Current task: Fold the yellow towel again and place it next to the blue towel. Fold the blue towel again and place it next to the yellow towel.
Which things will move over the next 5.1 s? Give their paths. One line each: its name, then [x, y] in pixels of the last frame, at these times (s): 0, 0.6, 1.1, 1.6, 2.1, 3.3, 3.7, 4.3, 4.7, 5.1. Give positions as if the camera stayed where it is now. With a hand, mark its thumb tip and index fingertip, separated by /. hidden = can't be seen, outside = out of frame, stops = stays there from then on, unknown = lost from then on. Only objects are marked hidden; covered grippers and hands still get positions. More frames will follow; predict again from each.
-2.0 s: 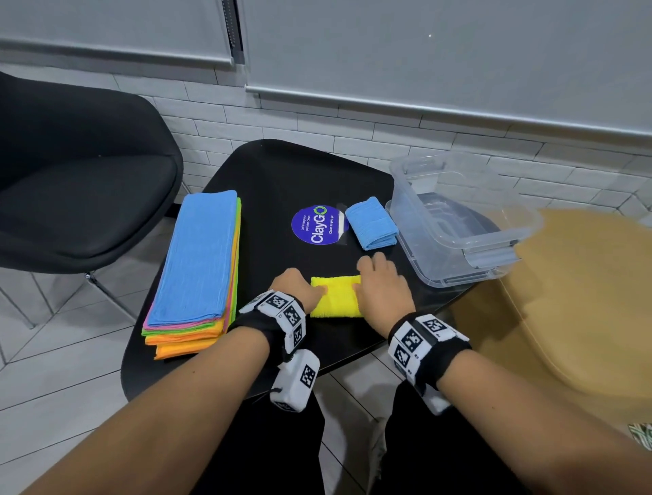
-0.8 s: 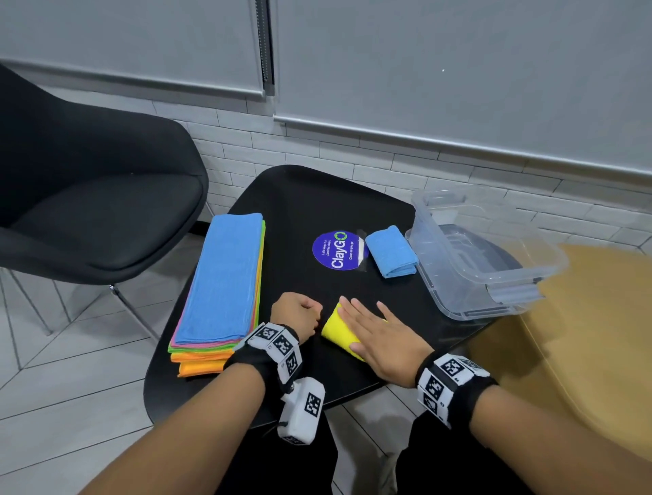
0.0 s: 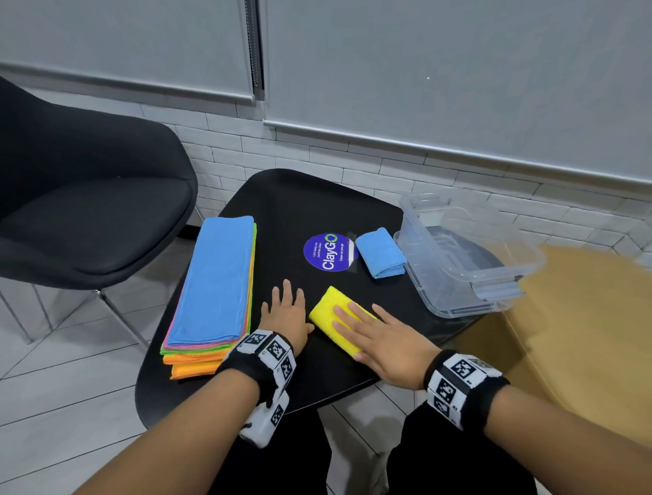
yellow towel: [337, 317] [335, 268] [340, 251] [340, 249] [341, 248] [344, 254] stops
blue towel: [216, 280] [216, 280] [216, 280] [216, 280] [216, 280] [216, 274] [268, 284] [360, 336] [349, 335] [345, 332]
left hand: [309, 323]/[297, 286] [308, 325]/[296, 292] [307, 325]/[297, 292] [308, 325]/[297, 292] [308, 324]/[296, 291] [220, 349]/[222, 319] [195, 332]/[229, 278] [317, 343]/[318, 307] [326, 347]/[312, 312] [374, 376]/[331, 309]
right hand: [357, 353]/[340, 326] [344, 296]/[331, 265] [337, 275]/[338, 251] [332, 278]/[337, 247] [337, 278]/[330, 244] [227, 334]/[233, 341] [316, 286]/[319, 281] [419, 328]/[435, 303] [429, 330]/[418, 314] [419, 317]/[412, 290]

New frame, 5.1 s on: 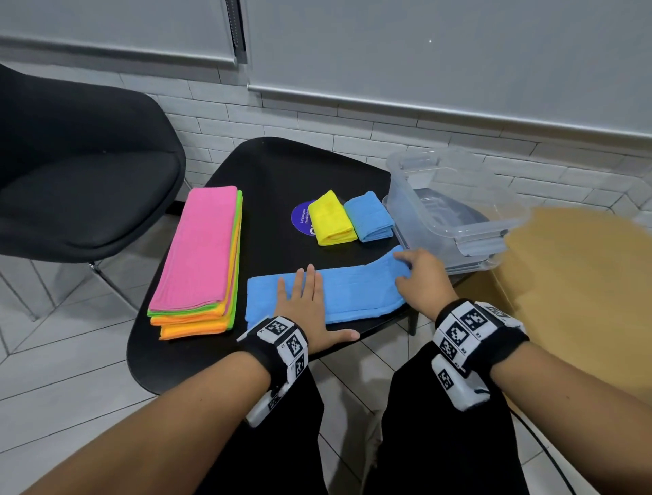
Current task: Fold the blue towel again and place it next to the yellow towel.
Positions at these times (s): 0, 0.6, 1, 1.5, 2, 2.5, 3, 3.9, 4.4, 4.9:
blue towel: [332, 294] [307, 295] [308, 297] [309, 298] [305, 299] [304, 297] [319, 296] [337, 292] [338, 297] [343, 298]
left hand: [358, 333]/[317, 272] [357, 332]/[316, 272] [358, 332]/[316, 273] [292, 282]/[269, 256] [271, 301]/[254, 281] [276, 291]/[262, 256] [289, 278]/[303, 260] [324, 311]/[327, 293] [310, 299]/[324, 279] [324, 367]/[331, 294]
right hand: [403, 276]/[397, 251] [335, 284]/[325, 278] [334, 297]/[334, 265] [323, 293]/[328, 261] [314, 308]/[322, 272] [314, 310]/[324, 271] [316, 316]/[333, 272] [340, 314]/[349, 255] [339, 308]/[342, 274] [350, 362]/[346, 291]

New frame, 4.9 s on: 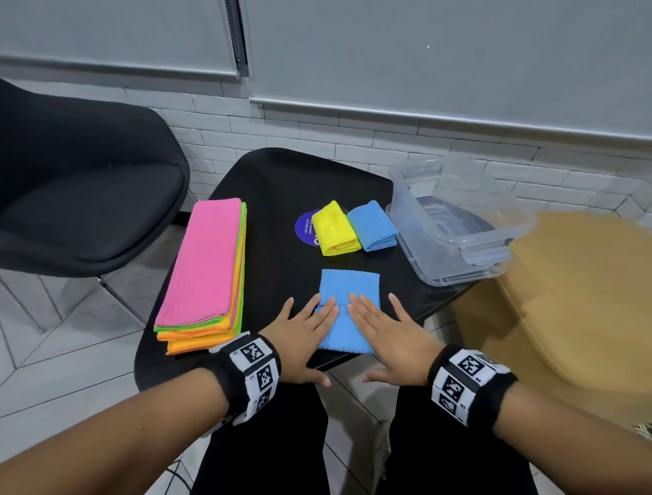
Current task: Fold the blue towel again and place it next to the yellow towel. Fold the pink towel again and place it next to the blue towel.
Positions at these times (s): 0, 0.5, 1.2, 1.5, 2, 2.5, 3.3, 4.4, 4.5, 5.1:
blue towel: [348, 308] [348, 307] [342, 296] [336, 296] [338, 297] [346, 301] [287, 247] [297, 226] stops
left hand: [331, 380]/[337, 305] [333, 339]/[337, 302] [326, 284]/[307, 285] [326, 283]/[311, 280] [326, 285]/[315, 288] [316, 302]/[316, 289] [290, 319]/[274, 282] [289, 322]/[274, 285] [289, 322]/[274, 285] [240, 288]/[245, 270]
right hand: [357, 374]/[352, 302] [365, 329]/[352, 317] [356, 285]/[371, 264] [341, 294]/[342, 270] [345, 312]/[342, 280] [390, 311]/[340, 306] [290, 264]/[283, 246] [295, 256]/[288, 223] [300, 256]/[288, 225] [264, 276]/[256, 271]

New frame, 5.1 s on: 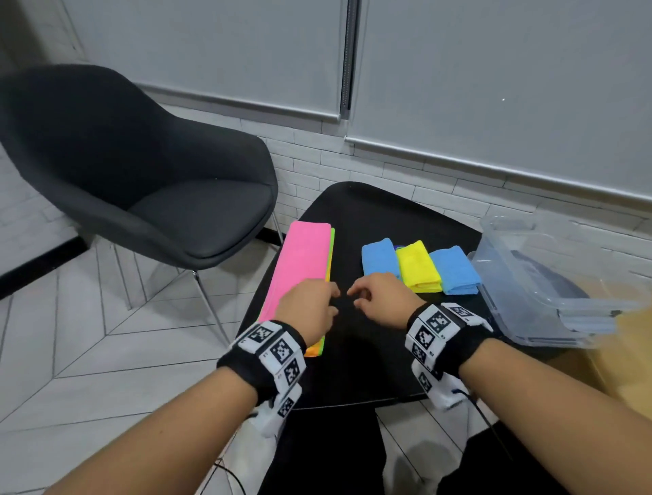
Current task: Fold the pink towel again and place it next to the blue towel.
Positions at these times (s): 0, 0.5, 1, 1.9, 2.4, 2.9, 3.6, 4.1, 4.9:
pink towel: [298, 264] [299, 273] [314, 273] [429, 340] [423, 344] [406, 343] [391, 342] [401, 342] [394, 343]
left hand: [335, 306]/[339, 290] [277, 334]/[285, 305] [259, 322]/[300, 283] [403, 364]/[400, 337] [460, 392]/[417, 316] [453, 402]/[414, 319] [455, 401]/[413, 319] [430, 381]/[390, 308] [362, 334]/[344, 311]
right hand: [356, 300]/[347, 293] [316, 316]/[305, 317] [348, 293]/[341, 298] [495, 351]/[494, 318] [507, 360]/[500, 325] [458, 337]/[449, 300] [438, 340]/[436, 303] [426, 345]/[431, 316] [406, 362]/[424, 320]

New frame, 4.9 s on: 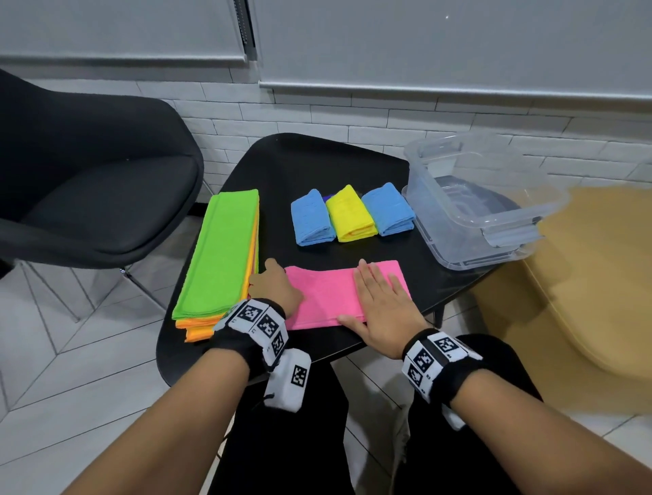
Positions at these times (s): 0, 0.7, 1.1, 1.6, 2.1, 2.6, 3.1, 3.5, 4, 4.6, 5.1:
pink towel: [334, 297] [359, 292] [365, 291] [366, 297] [366, 300] [366, 289] [364, 277] [356, 278] [356, 279] [363, 299] [375, 238]
left hand: [298, 296]/[277, 277] [347, 282]/[342, 226] [346, 285]/[356, 272] [360, 331]/[366, 297] [350, 354]/[356, 292] [357, 315]/[356, 285] [345, 256]/[334, 274] [343, 256]/[329, 265] [342, 262]/[331, 274] [356, 286]/[331, 279] [350, 244]/[356, 229]
right hand: [340, 315]/[358, 268] [359, 334]/[378, 264] [362, 339]/[378, 273] [369, 366]/[365, 278] [388, 334]/[373, 281] [384, 301]/[376, 298] [383, 262]/[395, 254] [362, 277]/[368, 250] [359, 287]/[367, 259] [372, 308]/[378, 284] [381, 261]/[389, 245]

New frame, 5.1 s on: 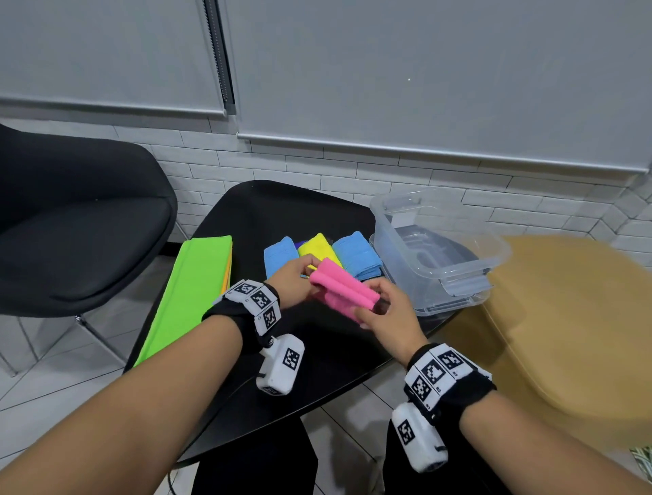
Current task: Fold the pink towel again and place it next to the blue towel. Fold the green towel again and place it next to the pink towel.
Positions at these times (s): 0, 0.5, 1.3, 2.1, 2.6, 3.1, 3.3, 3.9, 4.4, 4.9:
pink towel: [343, 287] [349, 237] [358, 248] [352, 238] [355, 243] stops
green towel: [191, 291] [191, 291] [191, 291] [191, 291] [191, 291] [183, 302] [180, 299] [217, 305] [320, 328] [331, 328]
left hand: [320, 292]/[326, 278] [333, 220]/[341, 217] [342, 239]/[355, 234] [327, 229]/[346, 215] [188, 302]/[193, 287] [119, 368]/[161, 346] [117, 363]/[156, 346] [264, 333]/[264, 330] [353, 333]/[357, 317] [363, 369]/[320, 306]
right hand: [349, 309]/[357, 294] [362, 274]/[352, 249] [354, 273]/[351, 255] [355, 263]/[351, 234] [238, 319]/[225, 297] [198, 352]/[188, 348] [193, 335]/[186, 334] [302, 290]/[293, 300] [399, 322]/[386, 293] [411, 314]/[393, 286]

